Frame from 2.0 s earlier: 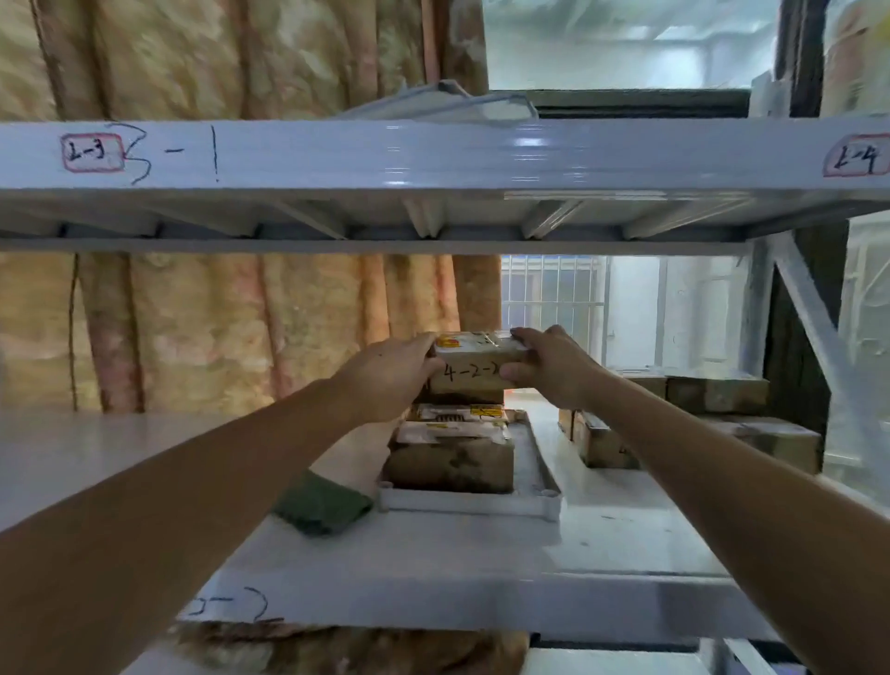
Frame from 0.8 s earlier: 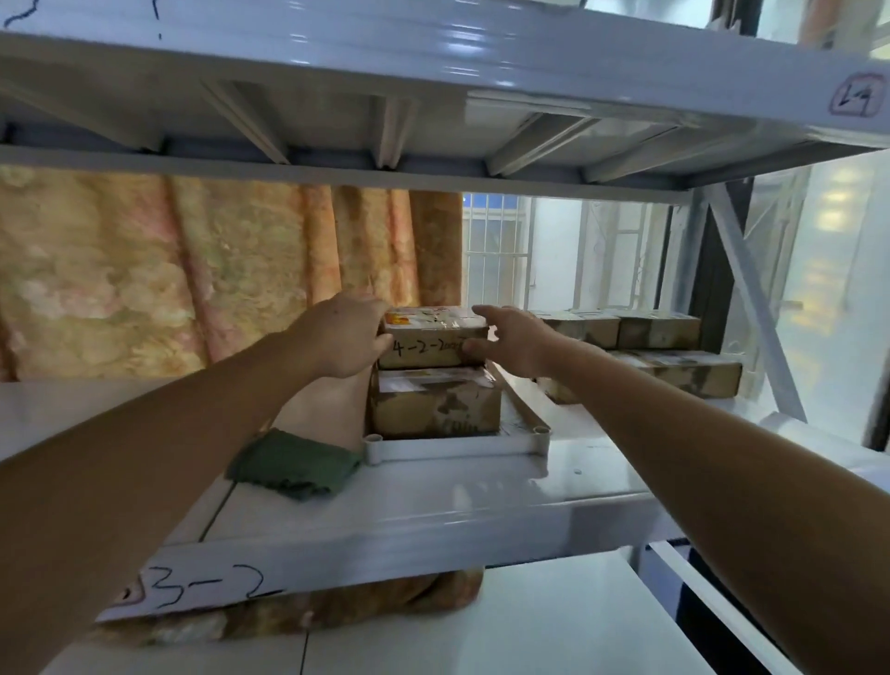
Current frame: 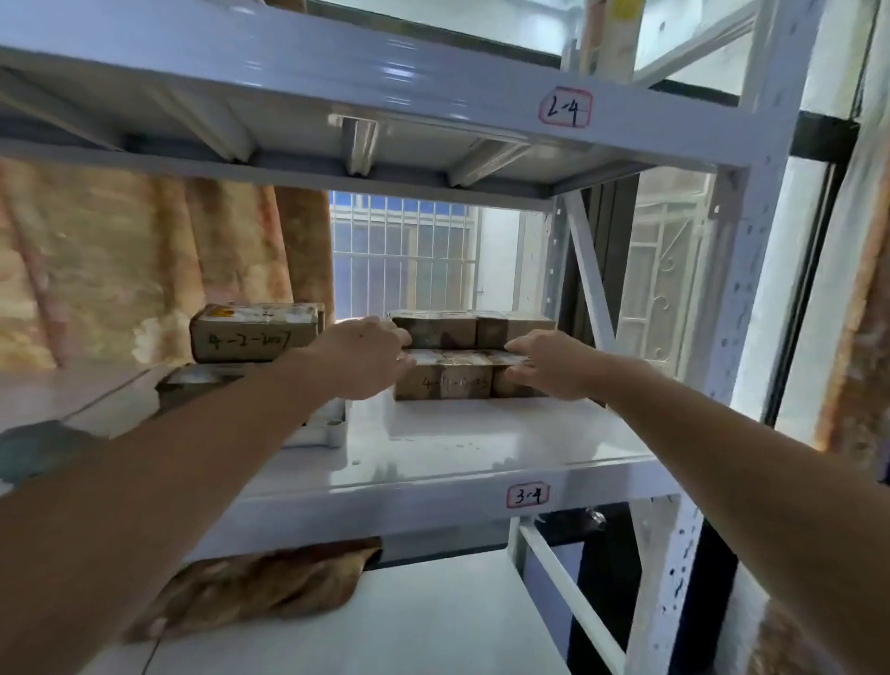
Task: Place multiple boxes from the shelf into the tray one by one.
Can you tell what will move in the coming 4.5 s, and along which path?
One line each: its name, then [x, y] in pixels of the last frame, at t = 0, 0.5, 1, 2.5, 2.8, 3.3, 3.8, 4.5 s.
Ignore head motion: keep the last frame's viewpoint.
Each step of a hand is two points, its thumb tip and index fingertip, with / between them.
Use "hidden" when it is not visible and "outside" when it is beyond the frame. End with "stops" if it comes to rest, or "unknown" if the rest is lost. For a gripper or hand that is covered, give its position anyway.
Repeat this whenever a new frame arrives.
cardboard box marked 4-4-4003: [444, 376] [444, 376] [436, 375] [285, 326] [226, 343] [233, 349] stops
left hand: [413, 355]/[401, 352] [418, 365]/[396, 354] [421, 371]/[402, 362] [234, 311]/[236, 297] [163, 330]/[168, 318] [183, 341]/[181, 312] [188, 336]/[189, 310] [195, 348]/[193, 323]
right hand: [506, 370]/[507, 344] [472, 371]/[476, 342] [469, 368]/[464, 351] [297, 316]/[329, 286] [220, 341]/[269, 311] [239, 349]/[274, 318] [247, 343]/[278, 317] [255, 353]/[290, 328]

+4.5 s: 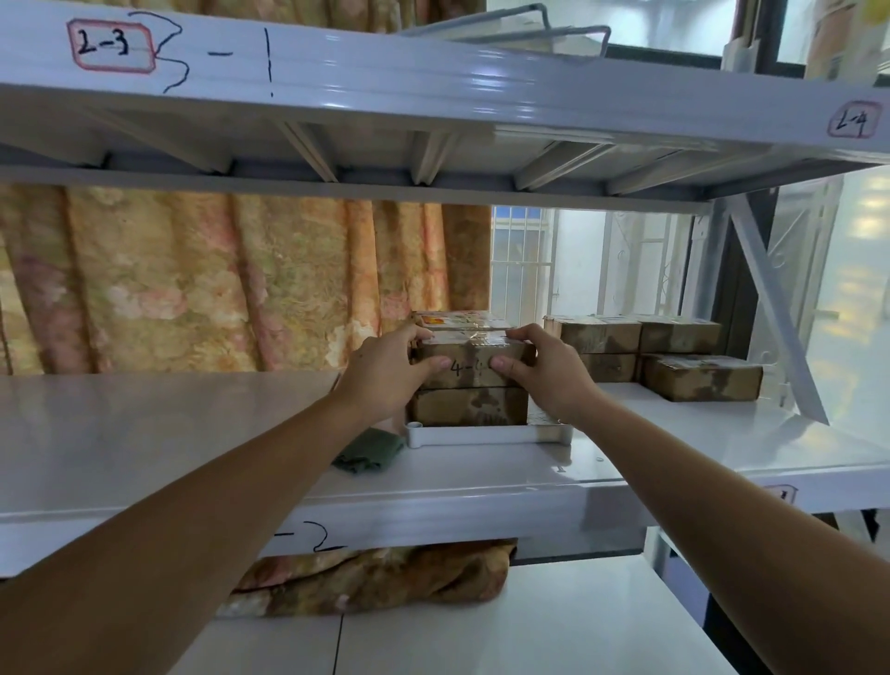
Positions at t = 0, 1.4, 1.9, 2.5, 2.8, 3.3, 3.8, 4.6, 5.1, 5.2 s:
dark-stained cardboard box: [702, 377] [702, 377] [702, 377] [693, 379] [707, 383] [694, 354] [581, 294] [455, 277] [455, 295] [456, 297]
left hand: [448, 355]/[431, 333] [622, 346]/[592, 331] [686, 373]/[656, 373] [687, 379]/[659, 366] [697, 382]/[668, 364] [692, 342]/[654, 339] [574, 289]/[555, 297] [431, 270]/[430, 266] [434, 288]/[429, 283] [434, 292]/[429, 284]
right hand: [492, 359]/[507, 337] [688, 355]/[673, 340] [727, 376]/[726, 357] [707, 386]/[714, 365] [719, 395]/[725, 366] [713, 353]/[716, 315] [596, 294]/[601, 263] [476, 270]/[476, 259] [474, 292]/[476, 276] [476, 297]/[475, 282]

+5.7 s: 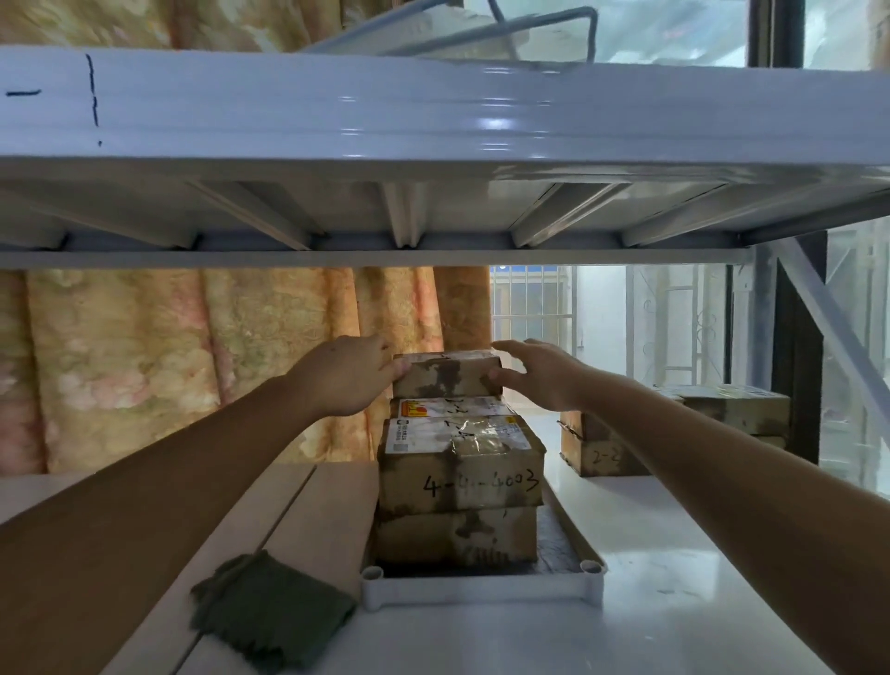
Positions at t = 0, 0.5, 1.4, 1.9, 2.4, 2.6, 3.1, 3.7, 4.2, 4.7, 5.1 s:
clear-taped cardboard box: [573, 418] [573, 418] [573, 418] [582, 415] [584, 416] [584, 405] [613, 387] [565, 366] [449, 368] [454, 379] [452, 383]
left hand: [408, 358]/[386, 351] [482, 374]/[460, 364] [659, 432]/[619, 415] [619, 399]/[583, 385] [609, 407]/[584, 402] [606, 397]/[585, 392] [665, 379]/[628, 362] [598, 361]/[566, 343] [426, 363]/[414, 341] [426, 376]/[416, 352] [426, 381]/[411, 349]
right hand: [489, 367]/[494, 342] [574, 404]/[569, 367] [722, 438]/[699, 410] [664, 403]/[651, 379] [659, 413]/[653, 402] [662, 404]/[648, 394] [690, 387]/[683, 358] [643, 377]/[633, 332] [477, 363]/[478, 339] [475, 375]/[480, 345] [477, 379]/[481, 348]

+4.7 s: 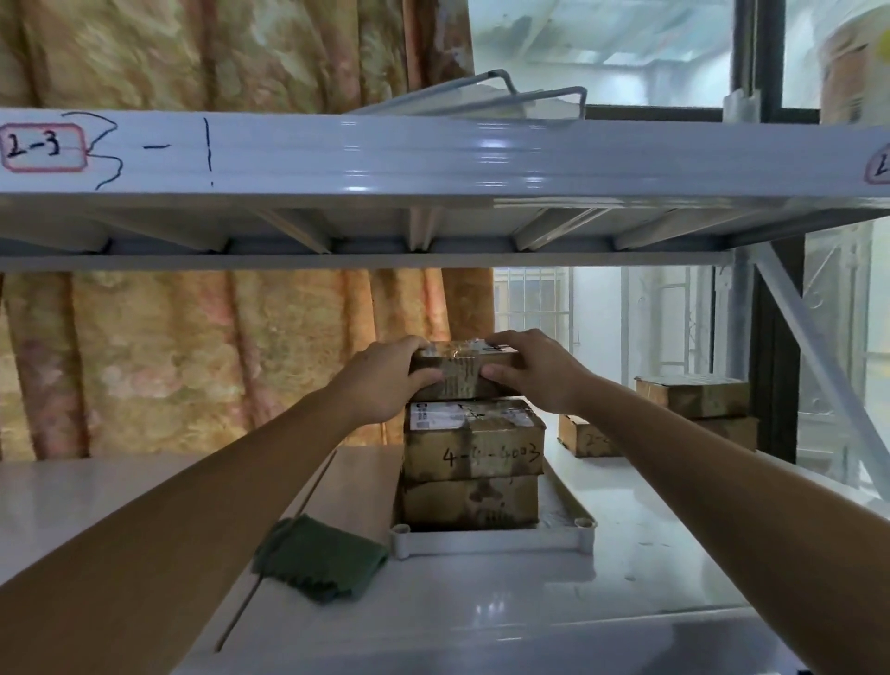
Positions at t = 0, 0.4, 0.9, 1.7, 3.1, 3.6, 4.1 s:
clear-taped cardboard box: [463, 370] [463, 374] [456, 375] [514, 376] stops
cardboard box with tape stripe: [693, 397] [693, 397] [693, 397] [693, 397] [672, 399] [676, 400] [698, 393]
left hand: [442, 366]/[431, 345] [441, 370]/[427, 343] [439, 375]/[425, 345] [513, 369]/[498, 350] [691, 397]/[646, 378] [683, 398]/[655, 390] [706, 389]/[682, 378]
right hand: [484, 366]/[487, 340] [485, 369]/[488, 342] [485, 377]/[484, 349] [614, 412]/[607, 379] [708, 398]/[706, 366] [711, 401]/[707, 378] [746, 402]/[739, 379]

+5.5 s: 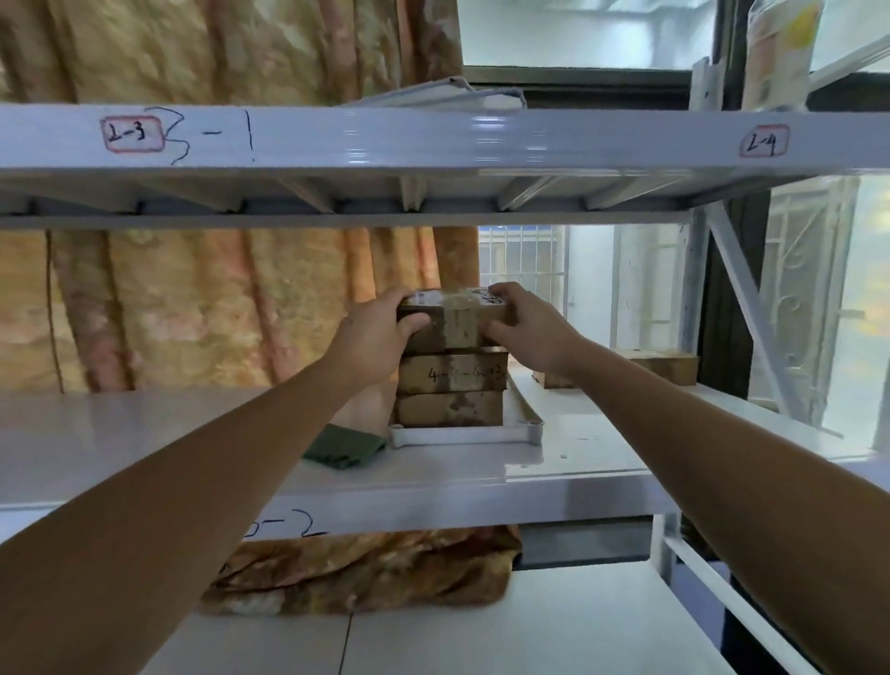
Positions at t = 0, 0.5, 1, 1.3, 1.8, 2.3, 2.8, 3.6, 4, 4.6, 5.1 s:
plain brown cardboard box: [663, 367] [663, 367] [663, 367] [663, 367] [663, 367] [663, 367] [663, 367] [642, 367] [657, 357] [678, 319] [593, 262]
left hand: [424, 310]/[416, 289] [426, 316]/[417, 296] [425, 318]/[415, 299] [428, 316]/[412, 303] [519, 316]/[502, 295] [663, 373]/[633, 363] [644, 357]/[623, 347] [635, 371]/[607, 357] [641, 356]/[624, 347] [646, 322]/[642, 309] [564, 246]/[547, 257]
right hand: [486, 323]/[490, 290] [481, 326]/[488, 297] [480, 327]/[487, 293] [480, 328]/[491, 289] [559, 357]/[563, 320] [708, 378]/[691, 355] [694, 375]/[681, 355] [656, 377]/[661, 359] [671, 359]/[676, 338] [704, 315]/[707, 292] [619, 257]/[620, 246]

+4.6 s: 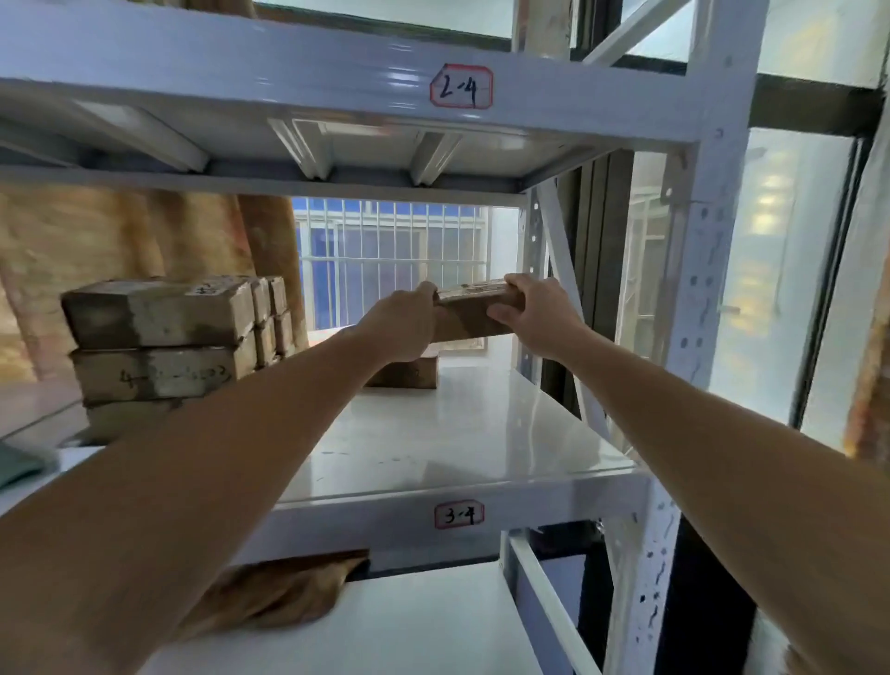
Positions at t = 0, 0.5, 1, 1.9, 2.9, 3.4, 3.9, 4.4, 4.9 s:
plain brown cardboard box: [471, 310] [336, 237] [174, 229] [208, 254] stops
cardboard box marked 2-2: [405, 372] [405, 372] [405, 372] [405, 372] [405, 372] [405, 372] [405, 372] [402, 367] [430, 351]
left hand: [435, 313]/[437, 298] [295, 216]/[284, 229] [134, 205]/[148, 204] [168, 233]/[175, 238] [170, 235]/[179, 226] [355, 307]/[353, 285] [381, 361]/[367, 348] [378, 360]/[367, 355] [407, 343]/[397, 337]
right hand: [492, 307]/[505, 280] [360, 233]/[381, 221] [202, 225]/[229, 214] [225, 241]/[245, 233] [284, 269]/[298, 242] [384, 335]/[382, 311] [430, 367]/[429, 345] [413, 374]/[424, 351] [444, 355]/[453, 336]

